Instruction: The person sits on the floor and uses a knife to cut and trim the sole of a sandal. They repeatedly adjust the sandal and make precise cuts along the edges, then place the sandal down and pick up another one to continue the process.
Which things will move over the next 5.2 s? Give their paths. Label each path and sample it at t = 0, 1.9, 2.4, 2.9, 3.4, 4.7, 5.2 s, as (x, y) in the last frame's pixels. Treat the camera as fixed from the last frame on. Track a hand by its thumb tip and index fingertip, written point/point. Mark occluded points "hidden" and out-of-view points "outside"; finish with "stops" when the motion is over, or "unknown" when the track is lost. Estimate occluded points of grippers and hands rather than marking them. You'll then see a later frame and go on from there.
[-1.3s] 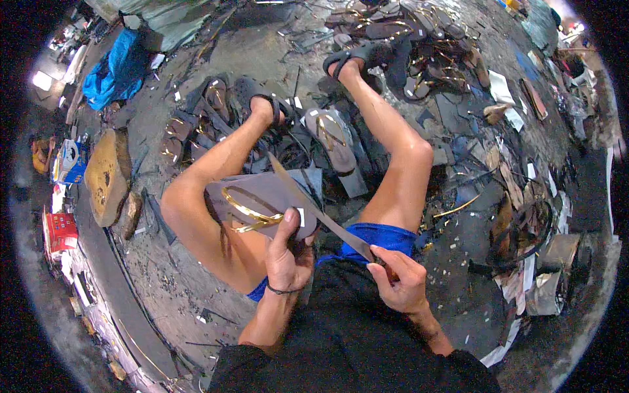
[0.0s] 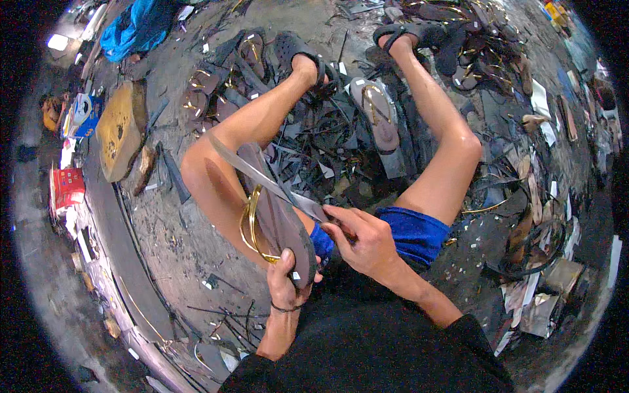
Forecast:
long knife with orange handle: (280, 191) (470, 179) (460, 107) (426, 178) (328, 243) (304, 100) (382, 128)
brown sandal with gold straps: (375, 115) (294, 79) (397, 232) (284, 225) (284, 275) (282, 146) (301, 178)
left hand: (280, 247)/(298, 242) (321, 127)/(318, 113) (357, 239)/(331, 192) (247, 183)/(236, 149) (265, 235)/(264, 218) (275, 146)/(303, 133) (317, 191)/(327, 180)
right hand: (328, 225)/(329, 208) (457, 209)/(449, 198) (408, 199)/(420, 190) (425, 191)/(427, 170) (383, 269)/(387, 252) (360, 186)/(375, 185) (394, 153)/(386, 144)

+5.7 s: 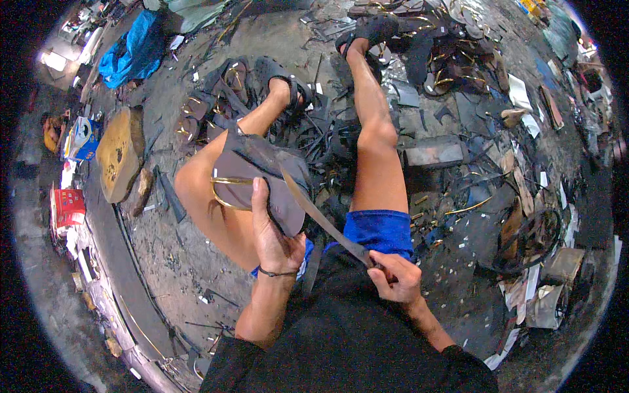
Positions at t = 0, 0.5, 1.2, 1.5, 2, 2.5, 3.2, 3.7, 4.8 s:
long knife with orange handle: (332, 230) (315, 245) (290, 165) (264, 142) (300, 249) (267, 213) (361, 178) (326, 235) (246, 171)
brown sandal with gold straps: (258, 187) (267, 221) (275, 234) (279, 240) (262, 261) (280, 258) (270, 175) (266, 205) (256, 213)
left hand: (255, 184)/(273, 173) (277, 229)/(277, 227) (292, 260)/(298, 249) (249, 215)/(247, 193) (227, 215)/(235, 210) (271, 232)/(267, 215) (291, 190)/(298, 183) (285, 236)/(287, 220) (264, 243)/(278, 237)
right hand: (368, 270)/(373, 252) (343, 267)/(344, 253) (286, 158)/(285, 153) (291, 205)/(292, 188) (353, 273)/(356, 253) (339, 234)/(335, 213) (387, 236)/(395, 216) (357, 264)/(362, 246) (288, 197)/(284, 181)

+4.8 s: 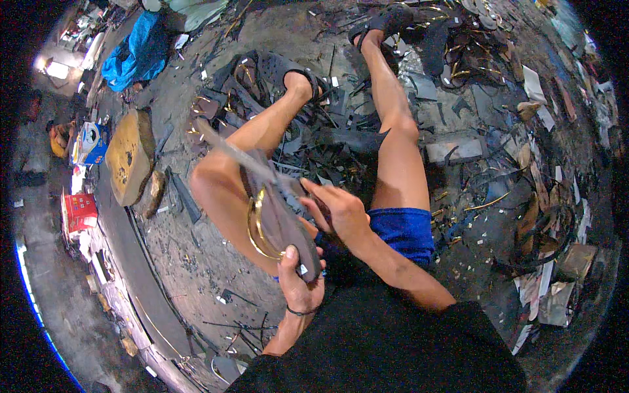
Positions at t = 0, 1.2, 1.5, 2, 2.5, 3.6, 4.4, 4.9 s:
long knife with orange handle: (265, 173) (512, 125) (481, 187) (460, 142) (371, 26) (447, 160) (382, 181) (368, 153)
brown sandal with gold straps: (203, 110) (203, 110) (203, 110) (208, 124) (130, 196) (323, 157) (337, 147) (337, 142)
brown sandal with gold straps: (207, 106) (207, 106) (207, 106) (224, 108) (152, 101) (362, 134) (369, 122) (366, 118)
left hand: (286, 248)/(300, 240) (207, 210)/(205, 206) (220, 140)/(208, 146) (212, 128)/(214, 141) (171, 236)/(137, 200) (332, 162)/(330, 161) (341, 147)/(343, 147) (342, 147)/(346, 148)
right hand: (310, 199)/(306, 182) (511, 136)/(498, 135) (479, 183)/(473, 189) (490, 190)/(486, 194) (392, 89)/(362, 68) (439, 176)/(439, 160) (391, 217)/(401, 208) (379, 179)/(389, 176)

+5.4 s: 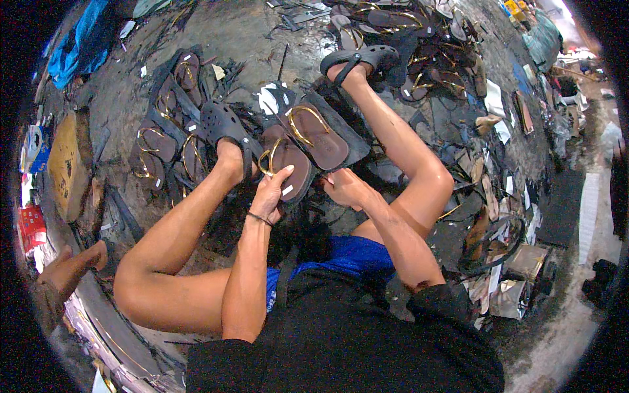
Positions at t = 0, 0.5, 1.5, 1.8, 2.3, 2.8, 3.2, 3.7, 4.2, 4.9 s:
long knife with orange handle: (316, 169) (314, 179) (283, 250) (283, 294) (272, 302) (248, 301) (257, 255) (280, 257) (284, 287) (254, 277)
brown sandal with gold straps: (286, 162) (287, 163) (247, 328) (248, 348) (252, 345) (259, 347) (241, 348) (217, 258) (219, 264) (219, 267)
left hand: (290, 168)/(292, 165) (289, 169)/(292, 167) (195, 275)/(203, 248) (204, 290)/(215, 270) (233, 306)/(237, 288) (286, 319)/(286, 296) (278, 320)/(250, 281) (213, 255)/(220, 222) (228, 271)/(240, 257) (220, 281)/(242, 275)
right hand: (324, 181)/(327, 181) (299, 169)/(301, 162) (351, 285)/(351, 271) (335, 311)/(334, 298) (361, 314)/(362, 292) (335, 308)/(323, 285) (331, 283)/(296, 243) (330, 293)/(337, 273) (341, 310)/(340, 294) (303, 296)/(299, 279)

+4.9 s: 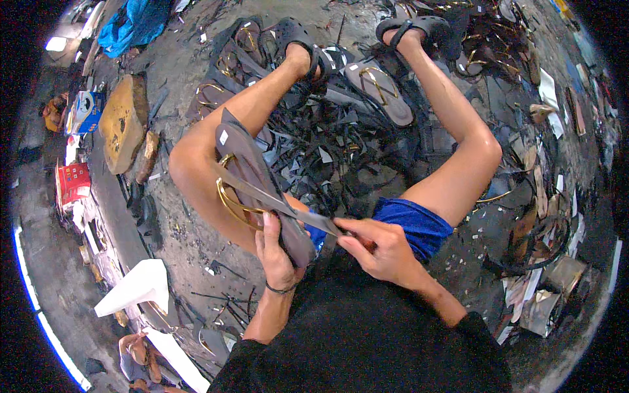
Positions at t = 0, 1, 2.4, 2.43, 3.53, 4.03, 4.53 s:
long knife with orange handle: (295, 213) (306, 228) (337, 137) (337, 132) (310, 180) (274, 190) (269, 179)
brown sandal with gold straps: (260, 192) (264, 249) (261, 198) (257, 189) (275, 187) (265, 203) (272, 208)
left hand: (259, 213)/(283, 213) (218, 185)/(233, 180) (277, 217)/(278, 184) (272, 206)/(276, 173) (285, 203)/(298, 188) (274, 219)/(290, 205) (266, 223)/(290, 220)
right hand: (342, 242)/(341, 224) (357, 258)/(359, 239) (377, 197)/(357, 177) (377, 198)/(357, 176) (356, 223)/(363, 214) (322, 214)/(324, 199) (312, 206)/(315, 190)

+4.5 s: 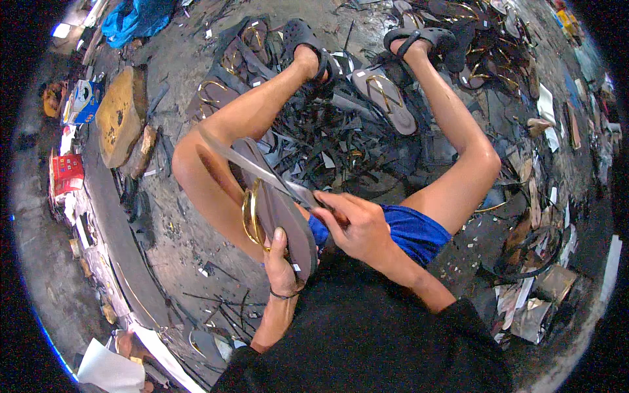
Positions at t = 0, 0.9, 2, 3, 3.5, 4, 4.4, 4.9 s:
long knife with orange handle: (275, 182) (517, 175) (491, 182) (369, 215) (325, 217) (351, 227) (336, 135) (323, 161)
brown sandal with gold straps: (385, 100) (390, 101) (296, 124) (279, 150) (280, 179) (291, 187) (293, 199) (297, 210)
left hand: (269, 227)/(292, 224) (387, 117)/(372, 121) (335, 158)/(331, 133) (288, 147)/(305, 131) (290, 195)/(304, 179) (297, 195)/(301, 186) (296, 213)/(306, 212) (258, 207)/(260, 183)
right hand: (318, 212)/(321, 195) (518, 172)/(505, 166) (467, 215)/(453, 198) (397, 268)/(410, 251) (371, 257)/(379, 236) (368, 249)/(371, 229) (326, 145)/(323, 140) (352, 249)/(358, 232)

